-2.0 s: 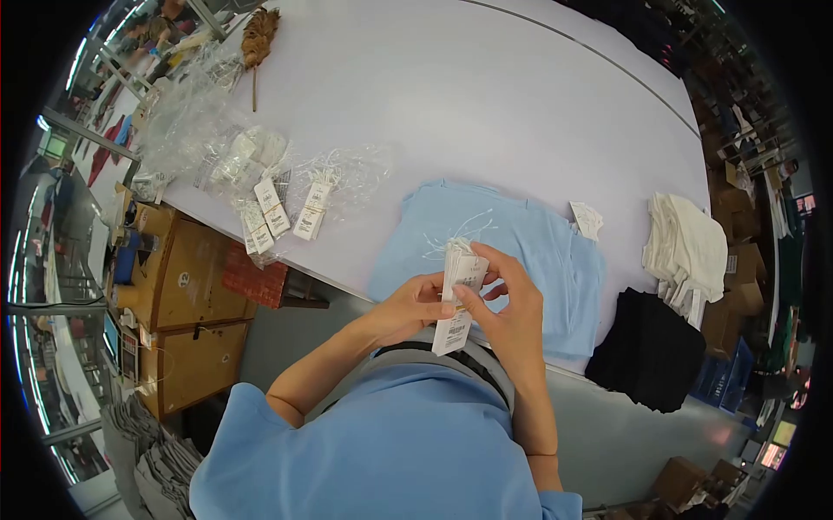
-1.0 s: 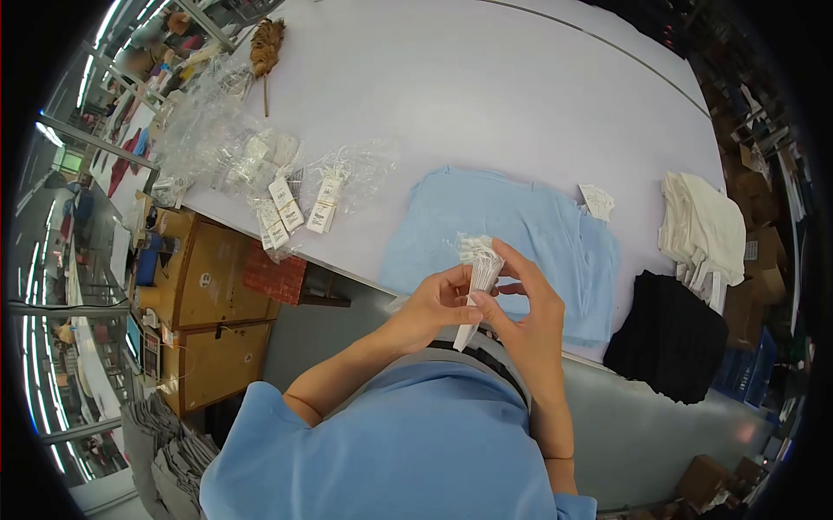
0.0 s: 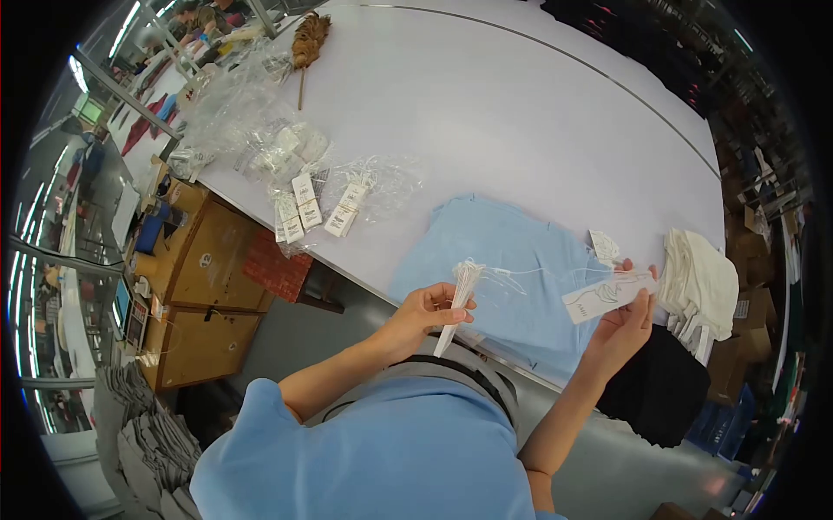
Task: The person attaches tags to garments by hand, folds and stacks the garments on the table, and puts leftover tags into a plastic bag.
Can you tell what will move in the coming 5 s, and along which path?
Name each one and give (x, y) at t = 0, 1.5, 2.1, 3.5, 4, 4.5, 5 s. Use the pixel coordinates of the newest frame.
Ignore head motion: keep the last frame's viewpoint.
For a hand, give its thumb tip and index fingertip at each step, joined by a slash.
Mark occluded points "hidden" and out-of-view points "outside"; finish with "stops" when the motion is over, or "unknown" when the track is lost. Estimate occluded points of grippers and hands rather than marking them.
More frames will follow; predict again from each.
banded bundle of white tags: (457, 304) (309, 194) stops
white barcode hang tag: (603, 298) (643, 270) (645, 275) (620, 314) (605, 308) (602, 308) (592, 314)
light blue garment: (508, 273) (527, 266) (550, 263) (541, 265) (535, 266) (536, 263) (542, 262)
left hand: (459, 314)/(469, 295) (542, 268)/(547, 267) (559, 267)/(564, 269) (551, 277)/(567, 260) (548, 276)/(558, 253) (547, 280)/(557, 271) (541, 255)/(546, 252)
right hand: (636, 287)/(648, 265) (566, 282)/(567, 273) (623, 272)/(630, 267) (586, 277)/(583, 269) (565, 285)/(565, 281) (559, 280)/(560, 279) (557, 294)/(553, 292)

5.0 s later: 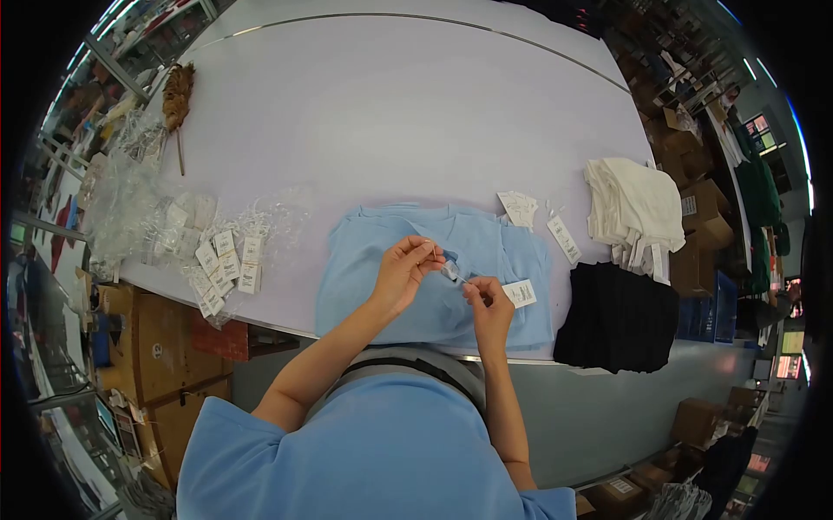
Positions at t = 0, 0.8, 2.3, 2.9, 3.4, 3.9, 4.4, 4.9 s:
white barcode hang tag: (514, 295) (492, 284) (432, 203) stops
white barcode hang tag: (564, 238) (564, 238) (564, 238) (564, 238) (566, 229) (559, 219) (528, 279) (523, 278)
light blue garment: (429, 279) (429, 279) (376, 263) (365, 262) stops
light blue garment: hidden hidden (485, 283) (468, 277) (490, 275) (490, 263) (477, 276) (470, 280)
left hand: (436, 257)/(440, 252) (455, 296)/(460, 282) (459, 231)/(462, 225) (459, 265)/(469, 251) (474, 268)/(473, 268) (466, 264)/(473, 252) (463, 276)/(466, 258) (458, 281)/(460, 263)
right hand: (469, 287)/(465, 285) (465, 300)/(461, 292) (476, 281)/(486, 263) (493, 274)/(484, 265) (560, 227)/(567, 221) (566, 209)/(564, 208) (483, 283)/(477, 277) (470, 286)/(473, 284)

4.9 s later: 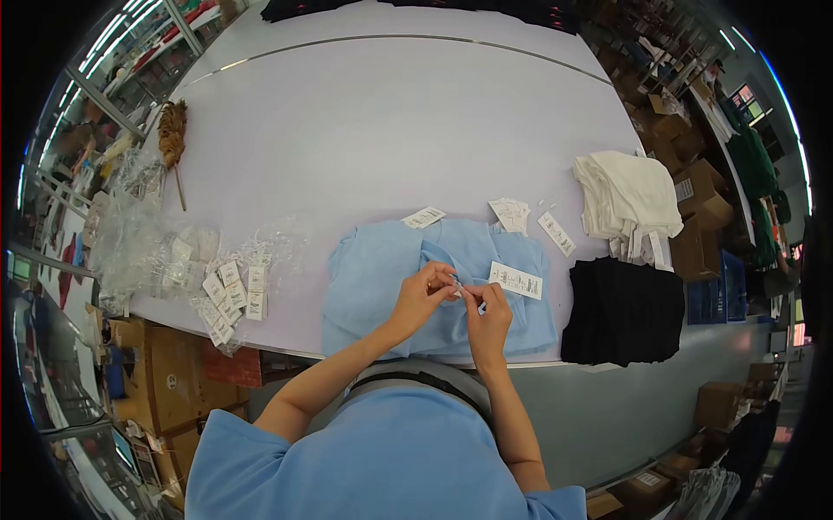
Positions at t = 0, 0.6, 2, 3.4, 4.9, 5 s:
white barcode hang tag: (515, 281) (505, 284) (458, 261) (415, 207) stops
light blue garment: (465, 289) (449, 287) (469, 288) (372, 276) stops
left hand: (453, 291)/(453, 273) (438, 265)/(442, 257) (442, 279)/(453, 254) (464, 250)/(470, 251) (469, 267)/(476, 249) (470, 270)/(476, 252)
right hand: (464, 295)/(467, 292) (472, 295)/(469, 292) (496, 279)/(500, 263) (477, 268)/(483, 253) (556, 210)/(551, 203) (552, 230)/(545, 225)

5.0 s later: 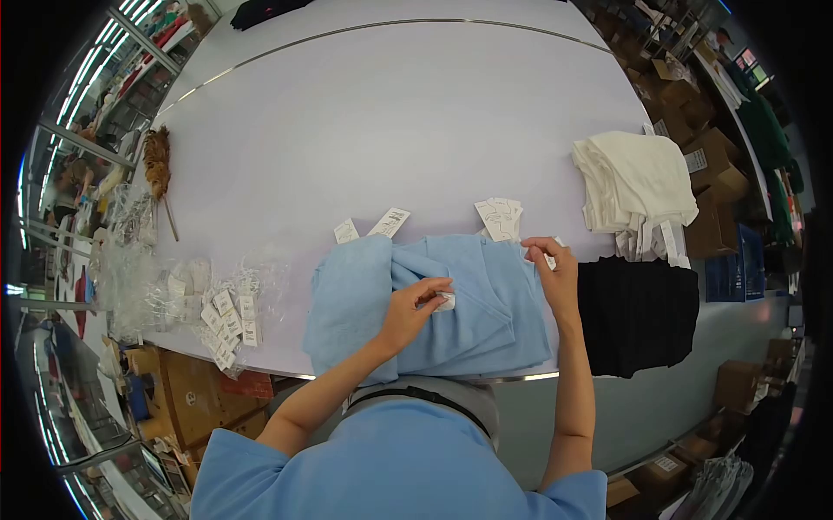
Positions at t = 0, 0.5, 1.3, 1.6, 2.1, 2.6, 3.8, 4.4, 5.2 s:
white barcode hang tag: (552, 253) (525, 303) (468, 302) (460, 300) (464, 303) (479, 233) (364, 221) stops
white barcode hang tag: hidden (541, 267) (541, 267) (541, 267) (541, 267) (541, 267) (541, 267) (548, 268) (503, 308)
light blue garment: (456, 308) (448, 323) (442, 330) (442, 330) (442, 330) (443, 316) (341, 316) stops
left hand: (441, 302)/(448, 281) (434, 319)/(439, 297) (411, 303)/(415, 295) (429, 329)/(433, 326) (438, 329)/(438, 313) (429, 253)/(437, 221) (434, 308)/(449, 294) (439, 305)/(443, 300) (428, 319)/(428, 296)
right hand: (535, 251)/(526, 245) (452, 324)/(449, 321) (451, 332)/(447, 327) (444, 335)/(439, 327) (448, 336)/(445, 327) (505, 335)/(511, 325) (455, 302)/(455, 289) (515, 254)/(515, 239) (448, 324)/(444, 319)

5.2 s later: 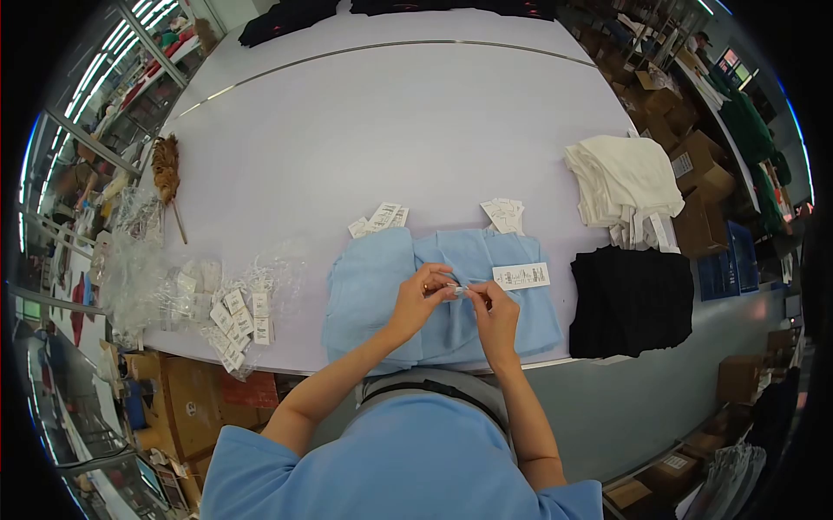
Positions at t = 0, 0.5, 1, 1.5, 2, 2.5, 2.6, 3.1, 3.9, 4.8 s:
white barcode hang tag: (521, 276) (519, 277) (518, 276) (499, 290) (496, 287) (495, 278) (505, 265) (476, 198) (318, 272) hidden
light blue garment: (469, 296) (468, 296) (468, 295) (469, 295) (469, 295) (469, 295) (469, 295) (465, 282) (368, 303) (476, 314)
left hand: (452, 292)/(451, 272) (451, 298)/(455, 287) (451, 297)/(456, 292) (446, 296)/(450, 287) (456, 299)/(453, 290) (457, 299)/(456, 284) (462, 291)/(458, 273) (452, 213)/(452, 186) (310, 337)/(324, 332) (435, 490)/(477, 496)
right hand: (472, 294)/(469, 289) (458, 295)/(458, 293) (459, 299)/(457, 301) (466, 305)/(460, 301) (466, 306)/(460, 299) (464, 289)/(463, 278) (472, 275)/(465, 265) (509, 307)/(514, 301) (339, 357)/(328, 345) (505, 328)/(487, 313)

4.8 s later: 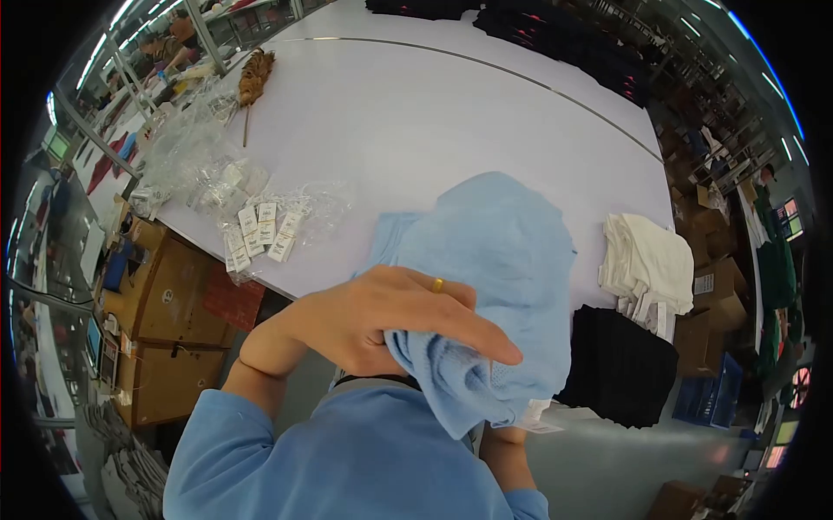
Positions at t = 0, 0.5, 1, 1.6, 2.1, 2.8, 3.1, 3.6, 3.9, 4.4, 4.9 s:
banded bundle of white tags: (250, 230) (250, 230) (250, 230) (250, 230) (250, 230) (250, 247) (252, 220) (360, 236) (324, 268) hidden hidden
banded bundle of white tags: (285, 235) (285, 235) (285, 235) (284, 235) (298, 210) (267, 236) (266, 238) (387, 257) (346, 282) (291, 281) hidden
banded bundle of white tags: (265, 224) (265, 224) (265, 224) (265, 224) (265, 224) (248, 233) (252, 212) (354, 232) hidden hidden hidden
banded bundle of white tags: (236, 248) (236, 248) (236, 248) (236, 248) (237, 244) (255, 249) (248, 244) (392, 261) hidden hidden hidden
light blue garment: (488, 299) (461, 292) (467, 290) (446, 281) stops
clear printed plastic bag: (294, 226) (294, 226) (294, 226) (294, 226) (294, 226) (294, 226) (294, 226) (292, 246) (273, 221) (241, 235) (240, 224)
left hand: (438, 371)/(496, 357) (385, 244)/(403, 251) (376, 272)/(368, 251) (149, 274)/(146, 279) (210, 234)/(210, 228) (232, 242)/(222, 232) (225, 225)/(219, 217) (325, 247)/(324, 247) (295, 225)/(300, 222) (256, 228)/(262, 219) (215, 223)/(216, 185)
right hand: (505, 327)/(494, 309) (543, 339)/(536, 325) (534, 337)/(556, 321) (266, 247)/(284, 236) (262, 222)/(283, 215) (249, 233)/(257, 224) (245, 218)/(252, 213) (363, 234)/(361, 214) (323, 258)/(332, 249) (275, 222)/(266, 226) (226, 262)/(226, 255)

